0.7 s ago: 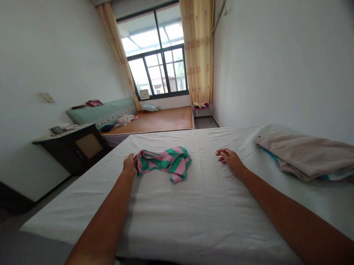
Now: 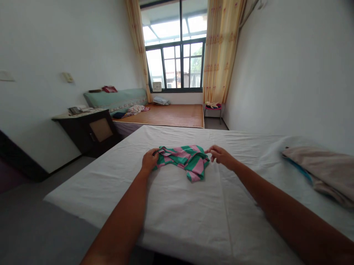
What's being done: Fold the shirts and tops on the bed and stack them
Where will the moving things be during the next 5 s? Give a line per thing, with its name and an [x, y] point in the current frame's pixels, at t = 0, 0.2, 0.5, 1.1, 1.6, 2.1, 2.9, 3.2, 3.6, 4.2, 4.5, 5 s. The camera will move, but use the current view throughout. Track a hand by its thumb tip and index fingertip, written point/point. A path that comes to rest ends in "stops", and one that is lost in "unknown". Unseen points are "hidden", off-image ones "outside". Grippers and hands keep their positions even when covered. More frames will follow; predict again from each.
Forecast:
green and pink striped shirt: [184, 160] [183, 159] [183, 160] [184, 160] [201, 159] [191, 155] [200, 161] [200, 161] [195, 174] [197, 177] [198, 176] [217, 168]
left hand: [158, 153]/[161, 149] [159, 149]/[161, 147] [159, 150]/[160, 148] [158, 148]/[159, 148] [156, 147]/[156, 147] [159, 153]/[158, 149] [170, 162]/[172, 156] [167, 157]/[167, 157] [163, 152]/[163, 154] [169, 162]/[172, 156] [166, 153]/[167, 155] [175, 153]/[178, 152]
right hand: [211, 151]/[210, 153] [217, 149]/[215, 148] [208, 157]/[207, 158] [213, 152]/[213, 153] [229, 133]/[231, 134] [201, 177]/[197, 171] [223, 162]/[220, 159] [220, 163]/[217, 161] [223, 212]/[214, 213] [216, 156]/[219, 150] [222, 150]/[221, 143] [242, 148]/[241, 144]

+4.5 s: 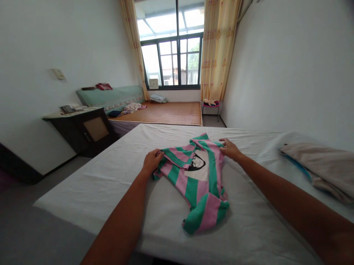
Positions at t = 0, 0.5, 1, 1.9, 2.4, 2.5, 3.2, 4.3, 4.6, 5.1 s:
green and pink striped shirt: [197, 175] [216, 166] [216, 167] [210, 157] [215, 166] [214, 165] [221, 165] [216, 157] [219, 163] [217, 165]
left hand: [164, 153]/[165, 155] [173, 153]/[176, 152] [193, 157]/[196, 156] [174, 165]/[178, 163] [167, 178]/[173, 177] [168, 177]/[174, 176] [177, 169]/[178, 170] [179, 160]/[180, 152] [175, 164]/[179, 158] [174, 165]/[179, 159]
right hand: [221, 148]/[220, 141] [241, 145]/[240, 142] [224, 143]/[225, 142] [232, 192]/[223, 186] [263, 220]/[242, 201] [256, 222]/[239, 209] [257, 169]/[258, 178] [257, 165]/[257, 164] [271, 179]/[270, 179] [241, 167]/[240, 162]

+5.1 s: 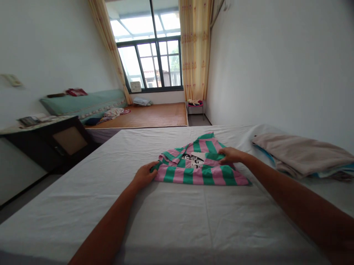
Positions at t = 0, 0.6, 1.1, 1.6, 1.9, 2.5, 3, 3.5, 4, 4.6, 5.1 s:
left hand: [155, 171]/[161, 163] [156, 170]/[158, 162] [156, 170]/[159, 163] [156, 169]/[158, 162] [152, 161]/[154, 158] [160, 150]/[161, 152] [165, 154]/[168, 152] [164, 154]/[167, 153] [159, 144]/[162, 143] [161, 158]/[165, 156] [163, 161]/[168, 159]
right hand: [220, 163]/[219, 158] [219, 163]/[214, 159] [208, 165]/[204, 166] [205, 168]/[200, 167] [204, 171]/[200, 170] [204, 170]/[200, 170] [203, 170]/[199, 170] [209, 133]/[209, 131] [209, 127]/[210, 126] [218, 156]/[219, 153] [221, 162]/[220, 163]

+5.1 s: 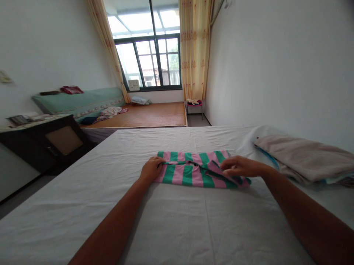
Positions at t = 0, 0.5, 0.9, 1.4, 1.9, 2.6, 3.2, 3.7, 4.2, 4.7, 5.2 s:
left hand: [161, 165]/[166, 162] [160, 165]/[164, 163] [167, 166]/[171, 162] [207, 181]/[213, 180] [207, 182]/[210, 176] [180, 165]/[181, 159] [180, 163]/[181, 156] [185, 166]/[185, 160] [169, 161]/[168, 156] [167, 161]/[165, 156] [159, 161]/[153, 161]
right hand: [224, 167]/[222, 168] [226, 153]/[225, 153] [235, 168]/[228, 168] [234, 172]/[229, 175] [219, 154]/[218, 155] [211, 177]/[203, 167] [211, 178]/[203, 169] [214, 164]/[211, 158] [214, 165]/[211, 158] [210, 174]/[203, 165] [210, 178]/[201, 170]

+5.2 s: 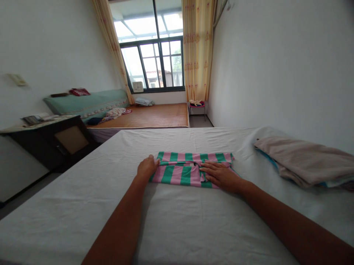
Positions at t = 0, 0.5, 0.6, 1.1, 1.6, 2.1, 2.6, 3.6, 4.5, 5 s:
green and pink striped shirt: [193, 169] [193, 169] [194, 169] [199, 169] [207, 169] [206, 169] [206, 170] [203, 170] [185, 170] [194, 169]
left hand: [159, 160]/[153, 160] [159, 160]/[157, 161] [159, 160]/[158, 162] [172, 156]/[171, 160] [192, 163]/[192, 162] [196, 170]/[197, 162] [190, 167]/[189, 159] [182, 167]/[181, 160] [159, 161]/[162, 155] [178, 157]/[184, 150]
right hand: [207, 178]/[199, 170] [207, 178]/[199, 171] [207, 177]/[199, 169] [216, 163]/[210, 161] [218, 163]/[211, 161] [215, 167]/[209, 166] [213, 169]/[208, 168] [196, 166]/[193, 164] [202, 166]/[197, 162] [211, 152]/[207, 154]

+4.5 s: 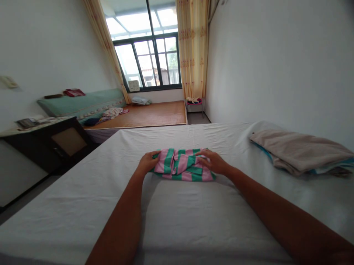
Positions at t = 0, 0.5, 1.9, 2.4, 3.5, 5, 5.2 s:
green and pink striped shirt: [184, 165] [193, 163] [192, 165] [193, 166] [195, 163] [192, 164] [191, 164]
left hand: [159, 158]/[162, 152] [177, 153]/[182, 146] [201, 195]/[209, 180] [198, 189]/[206, 184] [184, 165]/[187, 157] stops
right hand: [200, 160]/[195, 157] [208, 147]/[204, 149] [186, 163]/[181, 158] [184, 158]/[181, 154] [195, 174]/[191, 176] [202, 162]/[198, 154] [200, 162]/[194, 154]

